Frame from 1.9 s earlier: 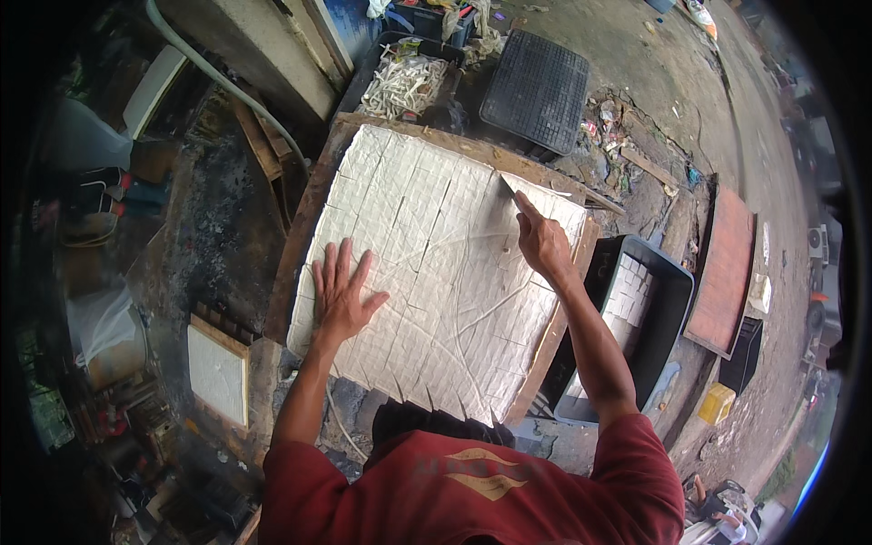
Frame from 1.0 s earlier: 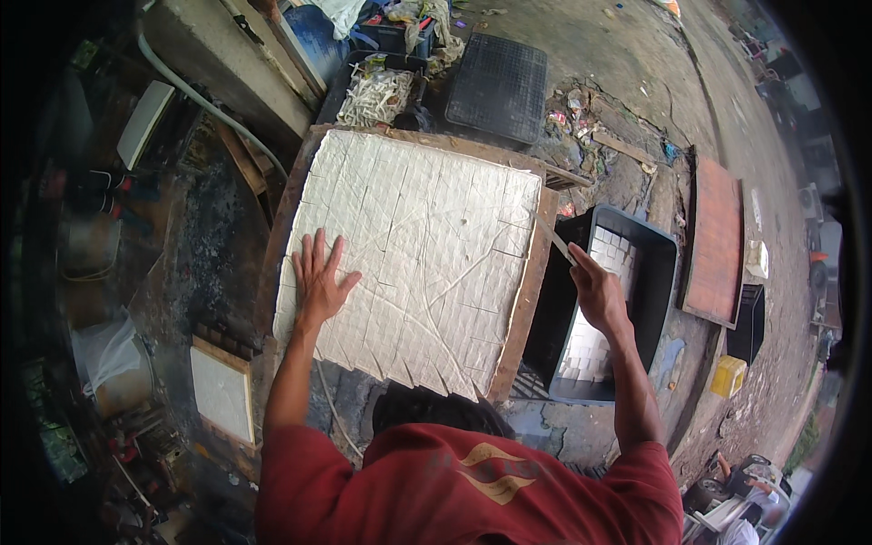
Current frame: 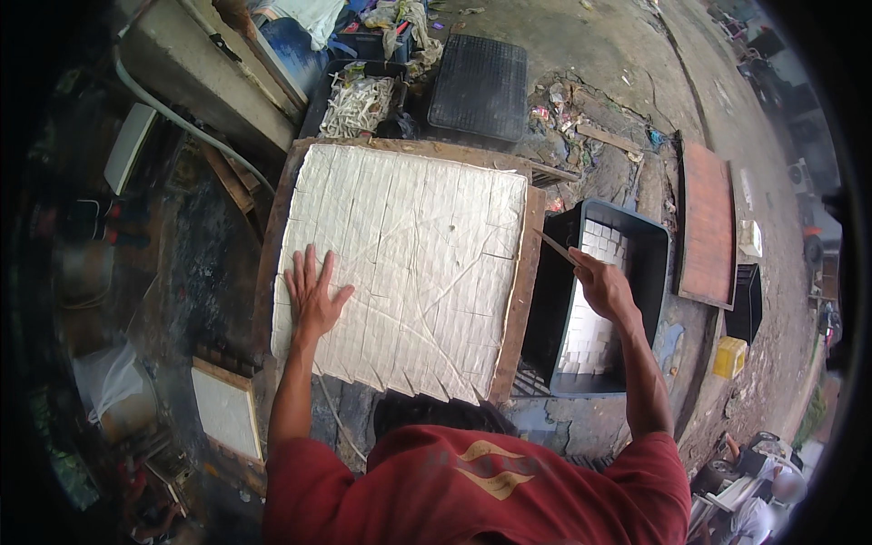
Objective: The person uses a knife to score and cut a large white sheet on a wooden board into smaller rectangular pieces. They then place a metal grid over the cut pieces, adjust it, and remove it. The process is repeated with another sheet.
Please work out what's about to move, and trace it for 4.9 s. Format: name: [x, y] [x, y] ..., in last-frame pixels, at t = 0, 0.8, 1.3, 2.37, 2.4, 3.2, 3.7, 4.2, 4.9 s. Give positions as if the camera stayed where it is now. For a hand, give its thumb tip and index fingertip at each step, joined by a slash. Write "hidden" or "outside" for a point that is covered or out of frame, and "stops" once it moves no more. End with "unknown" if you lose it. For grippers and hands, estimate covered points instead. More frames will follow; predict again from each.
knife: [561, 251] [559, 228] [542, 263] [533, 258] [537, 256] [543, 256] [549, 259] [562, 264] [591, 274]
left hand: [349, 289]/[327, 253] [349, 291]/[326, 255] [425, 197]/[403, 154] [505, 230]/[497, 182] [514, 230]/[505, 183] [461, 361]/[446, 313] [362, 330]/[330, 290] [370, 260]/[338, 221] [469, 352]/[446, 301]
right hand: [575, 266]/[570, 244] [575, 239]/[572, 213] [535, 264]/[538, 261] [533, 255]/[532, 254] [532, 254]/[531, 253] [539, 256]/[534, 256] [543, 264]/[541, 260] [559, 272]/[554, 259] [582, 270]/[582, 272]

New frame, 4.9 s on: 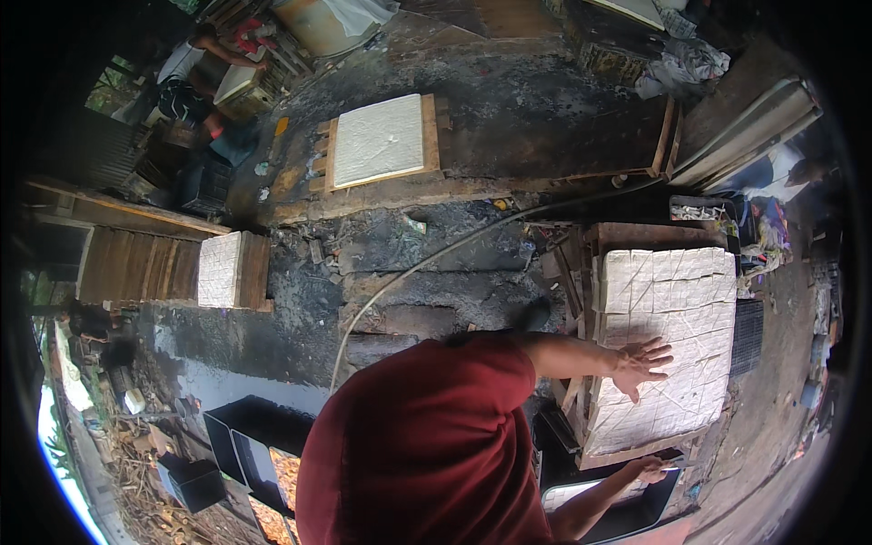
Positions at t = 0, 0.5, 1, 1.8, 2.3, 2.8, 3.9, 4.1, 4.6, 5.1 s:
knife: [668, 469] [495, 455] [462, 437] hidden hidden [398, 102] [435, 107] [507, 172] [564, 462] [623, 482]
wooden board with white sheet: hidden hidden [230, 93] [230, 93] [230, 93] [230, 93] [302, 111] [354, 105] [550, 251] [659, 323]
left hand: [632, 410]/[665, 379] [622, 433]/[651, 409] [642, 441]/[670, 417] [458, 276]/[457, 253] [334, 279]/[330, 269] [213, 223]/[226, 219] [216, 133]/[228, 131] [258, 92]/[272, 92] [501, 82]/[509, 90] [647, 170]/[624, 175]
right hand: [673, 461]/[663, 462] [490, 453]/[478, 454] [461, 444]/[445, 450] [522, 403]/[524, 413] [494, 301]/[495, 322] [386, 97]/[385, 106] [411, 117]/[409, 129] [475, 175]/[472, 173] [550, 443]/[554, 425] [620, 467]/[614, 454]

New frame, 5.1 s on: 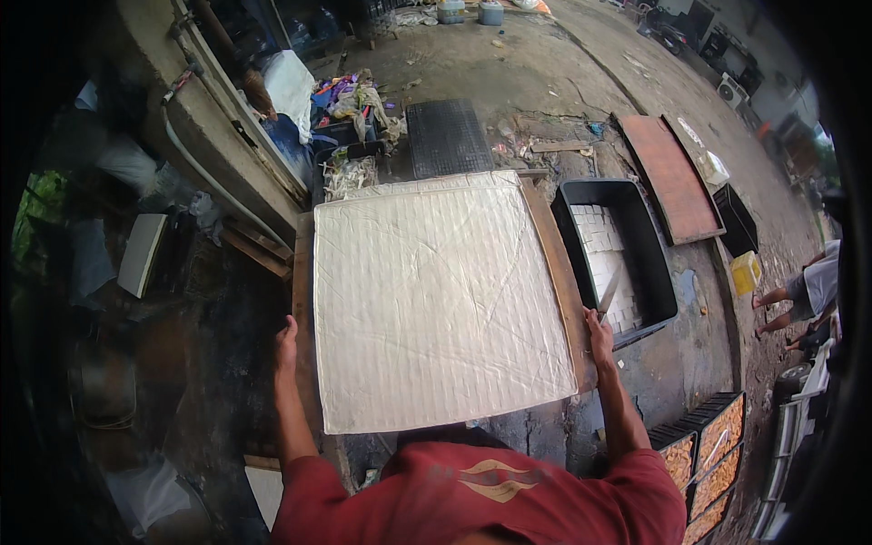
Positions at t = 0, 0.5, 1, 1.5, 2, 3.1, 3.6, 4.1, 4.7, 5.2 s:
knife: [608, 294] [598, 269] [597, 258] [604, 289] [613, 289] [613, 292] [605, 292] [586, 284] [552, 512] [591, 475]
wooden board with white sheet: [439, 302] [445, 272] [444, 279] [445, 283] [451, 284] [457, 270] [446, 270] [461, 268] [444, 272] [444, 272]
metal grid with narrow bars: [608, 359] [608, 359] [608, 359] [608, 359] [608, 359] [608, 359] [608, 359] [608, 359] [608, 359] [623, 348]
left hand: [290, 315]/[299, 337] [312, 297]/[312, 308] [318, 299]/[317, 302] [320, 344]/[327, 340] [355, 360]/[369, 365] [446, 293]/[427, 255] [416, 244]/[395, 214] [385, 223]/[369, 199] [542, 293]/[513, 265] [595, 342]/[584, 321]
right hand: [591, 308]/[579, 309] [583, 282]/[575, 283] [583, 280]/[580, 289] [588, 308]/[588, 321] [603, 301]/[601, 313] [601, 306]/[607, 318] [590, 302]/[595, 316] [578, 297]/[579, 306] [545, 512]/[545, 518] [584, 480]/[575, 486]

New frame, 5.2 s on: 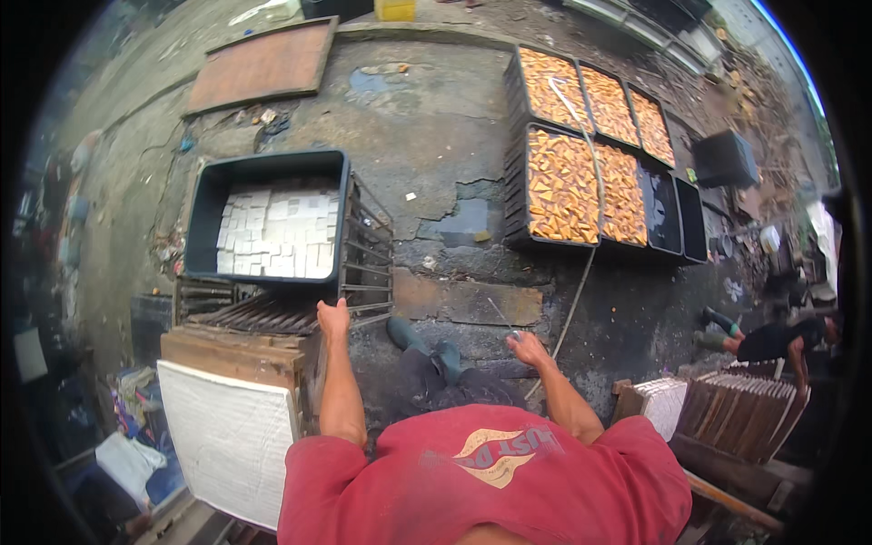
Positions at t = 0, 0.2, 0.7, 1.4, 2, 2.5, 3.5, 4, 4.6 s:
knife: [507, 324] [497, 338] [522, 313] [431, 356] [242, 371] [208, 347] [277, 372] [310, 441] [292, 541]
metal grid with narrow bars: [368, 252] [372, 245] [409, 267] [269, 535] [255, 470] [257, 452] [258, 467] stops
left hand: [344, 299]/[321, 301] [363, 284]/[346, 285] [383, 296]/[369, 300] unknown
right hand: [508, 339]/[513, 344] [494, 342]/[499, 345] [519, 322]/[519, 319] [420, 399]/[411, 405] [258, 395]/[264, 383] [226, 367]/[226, 354] [295, 397]/[288, 376] [328, 456]/[328, 448] outside/[276, 535]

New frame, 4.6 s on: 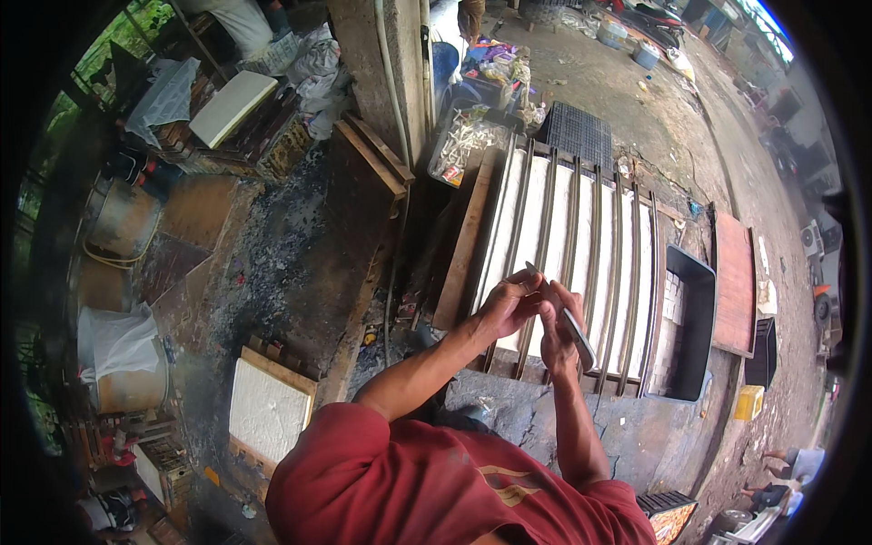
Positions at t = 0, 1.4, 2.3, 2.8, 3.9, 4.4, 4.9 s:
knife: [561, 313] [578, 175] [600, 176] [609, 322] [633, 199] [653, 298] [651, 257]
left hand: [533, 273]/[539, 278] [541, 234]/[546, 207] [541, 237]/[546, 206] [541, 235]/[546, 206] [538, 235]/[542, 205] stops
right hand: [547, 304]/[555, 285] [564, 162]/[566, 161] [585, 164]/[585, 164] [590, 306]/[591, 305] [623, 190]/[622, 190] [639, 288]/[638, 288] [642, 252]/[642, 250]

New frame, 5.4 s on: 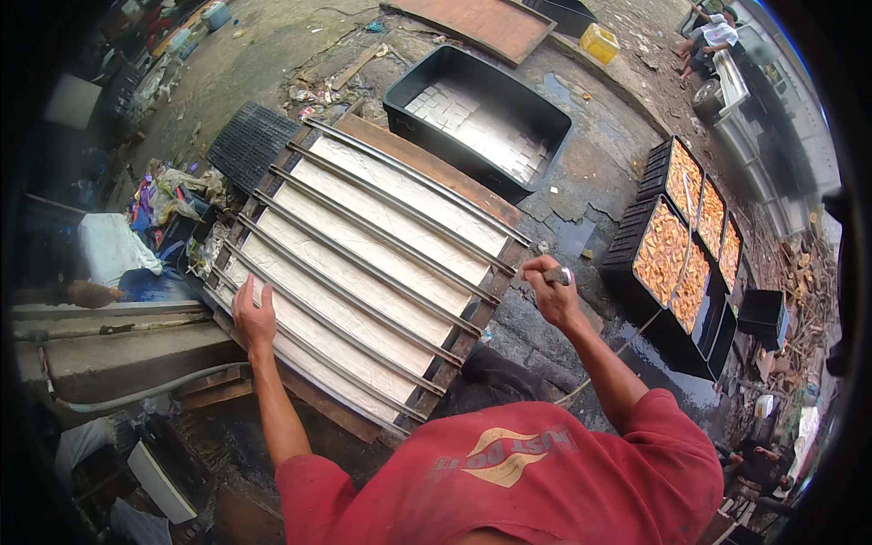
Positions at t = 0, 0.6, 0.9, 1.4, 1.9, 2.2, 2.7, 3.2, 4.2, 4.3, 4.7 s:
knife: [550, 275] [603, 254] [643, 216] [666, 284] [619, 152] [489, 215] [279, 413] [255, 425] [433, 149] [429, 150] [454, 149]
metal grid with narrow bars: [365, 272] [447, 177] [540, 170] [530, 203] [523, 231] [523, 231] [523, 231] [523, 231] hidden hidden hidden
metal grid with flat wide bars: hidden hidden hidden hidden hidden [333, 413] [319, 386] [328, 461] [364, 302] [370, 305] [392, 302]
left hand: [269, 284]/[248, 272] [287, 128]/[281, 155] [532, 147]/[526, 151] [548, 210]/[537, 210] [459, 344]/[460, 347] [361, 434]/[366, 433] [330, 402]/[330, 397] [343, 493]/[336, 476] [304, 387]/[304, 393] [306, 391]/[301, 397] [384, 434]/[381, 436]
right hand: [522, 275]/[521, 275] [582, 253]/[576, 256] [636, 213]/[631, 215] [659, 277]/[658, 274] [646, 188]/[632, 180] [495, 265]/[490, 260] [310, 435]/[327, 426] [293, 452]/[296, 444] [426, 174]/[429, 172] [427, 177]/[434, 174] [445, 179]/[447, 176]

